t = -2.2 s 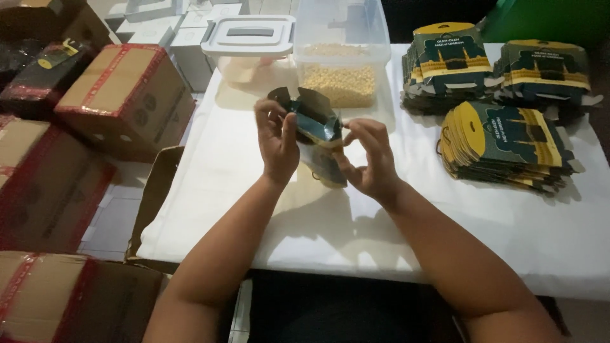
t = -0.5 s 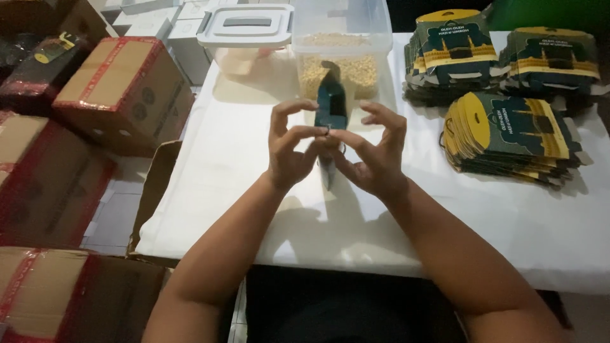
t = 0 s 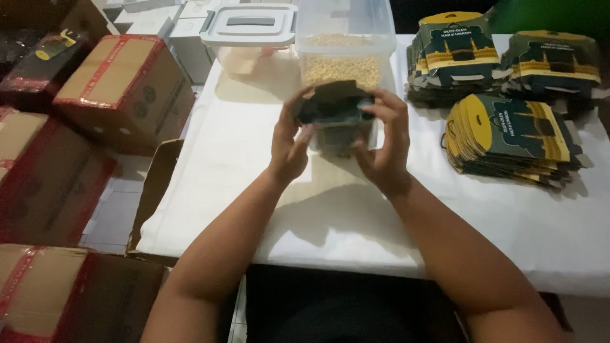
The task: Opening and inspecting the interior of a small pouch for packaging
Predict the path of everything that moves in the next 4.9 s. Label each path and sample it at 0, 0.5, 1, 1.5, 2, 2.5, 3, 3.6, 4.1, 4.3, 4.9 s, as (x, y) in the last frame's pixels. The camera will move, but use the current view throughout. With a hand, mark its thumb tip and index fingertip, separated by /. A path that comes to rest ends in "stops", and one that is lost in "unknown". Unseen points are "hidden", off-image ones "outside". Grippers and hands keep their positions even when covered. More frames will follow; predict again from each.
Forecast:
green and yellow cardboard pouch: (335, 116) (348, 115) (337, 117) (339, 110) (342, 111) (347, 121) (349, 122) (345, 120) (334, 120) (333, 121) (328, 105)
left hand: (313, 124)/(310, 86) (354, 161)/(348, 123) (340, 144)/(332, 124) (341, 139)/(327, 111) (323, 122)/(320, 101) (328, 131)/(340, 112) (342, 137)/(345, 111) (338, 134)/(341, 111) (334, 132)/(335, 119) (335, 137)/(340, 124) (334, 124)/(321, 93)
right hand: (350, 140)/(363, 112) (341, 142)/(343, 126) (351, 131)/(352, 127) (330, 171)/(328, 126) (364, 131)/(366, 110) (339, 130)/(350, 121) (344, 126)/(356, 129) (348, 123)/(350, 109) (342, 132)/(343, 118) (343, 129)/(339, 114) (349, 121)/(350, 103)

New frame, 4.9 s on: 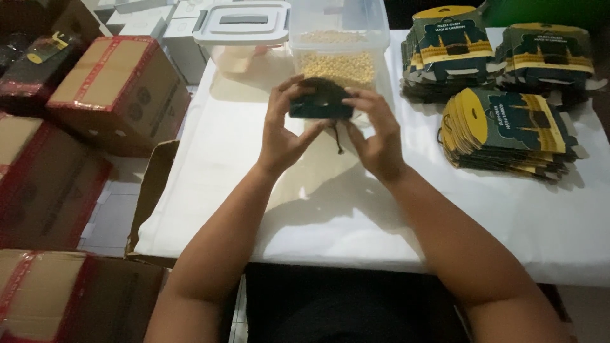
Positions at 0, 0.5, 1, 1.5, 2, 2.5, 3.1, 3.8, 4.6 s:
green and yellow cardboard pouch: (322, 103) (321, 103) (324, 116) (333, 125) (338, 124) (338, 114) (334, 121) (342, 88) (333, 119)
left hand: (328, 121)/(314, 91) (310, 109)/(285, 85) (342, 155)/(317, 86) (344, 161)/(331, 127) (347, 149)/(331, 125) (347, 150)/(334, 115) (330, 139)/(316, 107) (293, 107)/(282, 88) (332, 130)/(294, 75)
right hand: (343, 118)/(344, 100) (335, 122)/(348, 96) (320, 165)/(329, 140) (343, 137)/(339, 113) (341, 129)/(358, 87) (323, 143)/(359, 86) (334, 140)/(353, 92) (349, 108)/(400, 77) (357, 115)/(359, 92)

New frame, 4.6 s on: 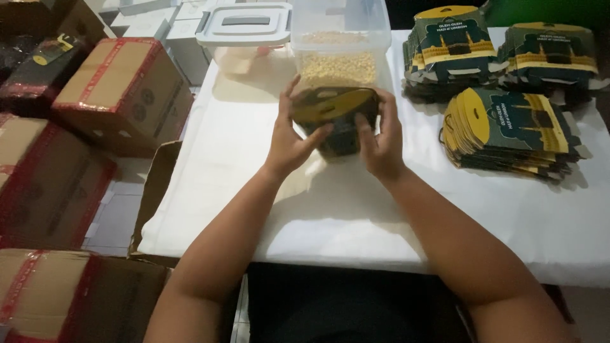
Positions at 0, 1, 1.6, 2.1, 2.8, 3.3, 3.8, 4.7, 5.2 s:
green and yellow cardboard pouch: (335, 118) (326, 125) (323, 125) (327, 125) (326, 125) (326, 124) (294, 128) hidden hidden
green and yellow cardboard pouch: (519, 121) (519, 121) (519, 121) (519, 121) (519, 121) (519, 121) (519, 121) (519, 121) (548, 122)
left hand: (335, 128)/(297, 74) (339, 146)/(313, 78) (321, 131)/(308, 83) (302, 118)/(316, 94) (306, 107)/(311, 118) (315, 108)/(320, 90) (292, 154)/(284, 131) (218, 97)/(205, 84) (327, 137)/(323, 109)
right hand: (360, 114)/(362, 91) (352, 131)/(343, 124) (348, 124)/(346, 119) (341, 129)/(351, 110) (336, 128)/(342, 107) (352, 114)/(345, 93) (325, 165)/(329, 110) (328, 169)/(320, 142) (426, 133)/(449, 108)

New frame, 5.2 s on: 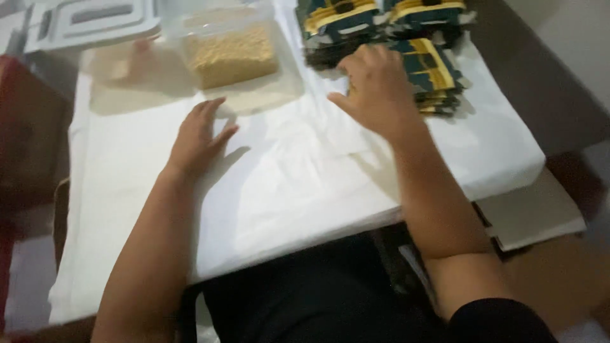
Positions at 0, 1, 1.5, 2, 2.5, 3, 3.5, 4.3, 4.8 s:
green and yellow cardboard pouch: (416, 65) (242, 89) (206, 100) (193, 100) (196, 110) (203, 114) (191, 115) (187, 117) (196, 113)
left hand: (236, 128)/(223, 99) (163, 105)/(236, 117) (198, 109)/(195, 92) (255, 146)/(196, 79) (244, 134)/(153, 84) (212, 113)/(197, 105) (212, 112)/(207, 86) (234, 133)/(221, 113) (212, 133)/(171, 81)
right hand: (329, 100)/(341, 70) (260, 97)/(264, 86) (243, 98)/(237, 72) (245, 146)/(220, 83) (234, 106)/(222, 80) (242, 101)/(243, 88) (240, 127)/(233, 96) (232, 122)/(238, 111) (233, 156)/(245, 117)

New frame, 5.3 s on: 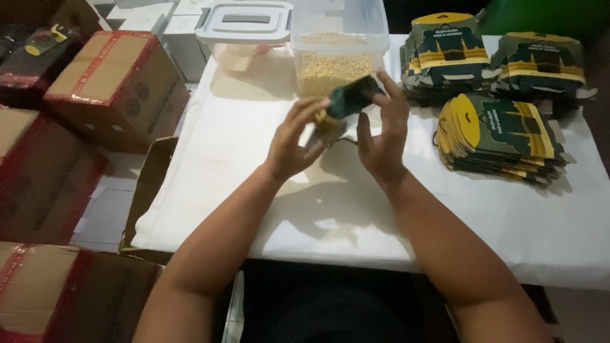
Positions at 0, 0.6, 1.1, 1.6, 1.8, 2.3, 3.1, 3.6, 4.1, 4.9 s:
green and yellow cardboard pouch: (343, 109) (339, 113) (332, 113) (325, 107) (331, 113) (343, 125) (336, 118) (327, 116) (322, 117) (318, 121)
left hand: (326, 135)/(326, 101) (337, 142)/(341, 126) (334, 141)/(330, 128) (317, 122)/(301, 101) (321, 125)/(310, 106) (335, 143)/(334, 114) (327, 129)/(329, 110) (329, 132)/(335, 116) (329, 129)/(323, 121) (313, 120)/(290, 90)
right hand: (360, 109)/(365, 96) (349, 130)/(356, 120) (335, 135)/(340, 129) (355, 128)/(360, 106) (352, 118)/(356, 111) (333, 128)/(344, 121) (342, 119)/(343, 111) (335, 128)/(335, 114) (326, 137)/(334, 105) (323, 149)/(338, 120)

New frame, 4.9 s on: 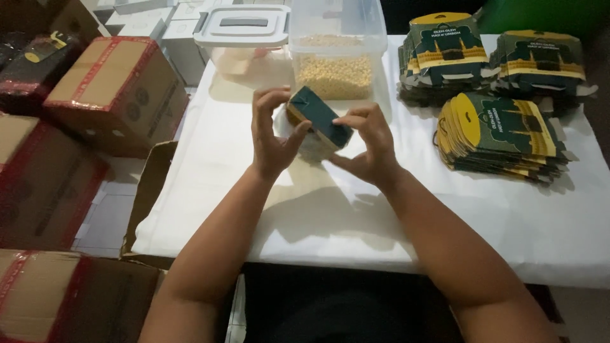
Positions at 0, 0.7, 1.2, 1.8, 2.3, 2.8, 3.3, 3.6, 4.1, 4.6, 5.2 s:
green and yellow cardboard pouch: (316, 122) (339, 129) (333, 125) (329, 118) (334, 122) (329, 86) (336, 121) (317, 116) (317, 116) (329, 133) (321, 125)
left hand: (311, 122)/(288, 92) (342, 157)/(337, 129) (344, 156)/(329, 123) (323, 133)/(312, 100) (334, 145)/(321, 109) (295, 102)/(291, 88) (326, 130)/(294, 79) (339, 155)/(294, 81) (334, 138)/(291, 81) (329, 155)/(319, 92) (302, 122)/(297, 81)
right hand: (322, 150)/(337, 121) (328, 145)/(354, 94) (341, 136)/(352, 95) (335, 137)/(353, 95) (338, 133)/(349, 108) (345, 117)/(389, 79) (348, 114)/(367, 89) (337, 144)/(341, 90) (363, 106)/(364, 107) (355, 126)/(344, 118) (356, 119)/(349, 117)

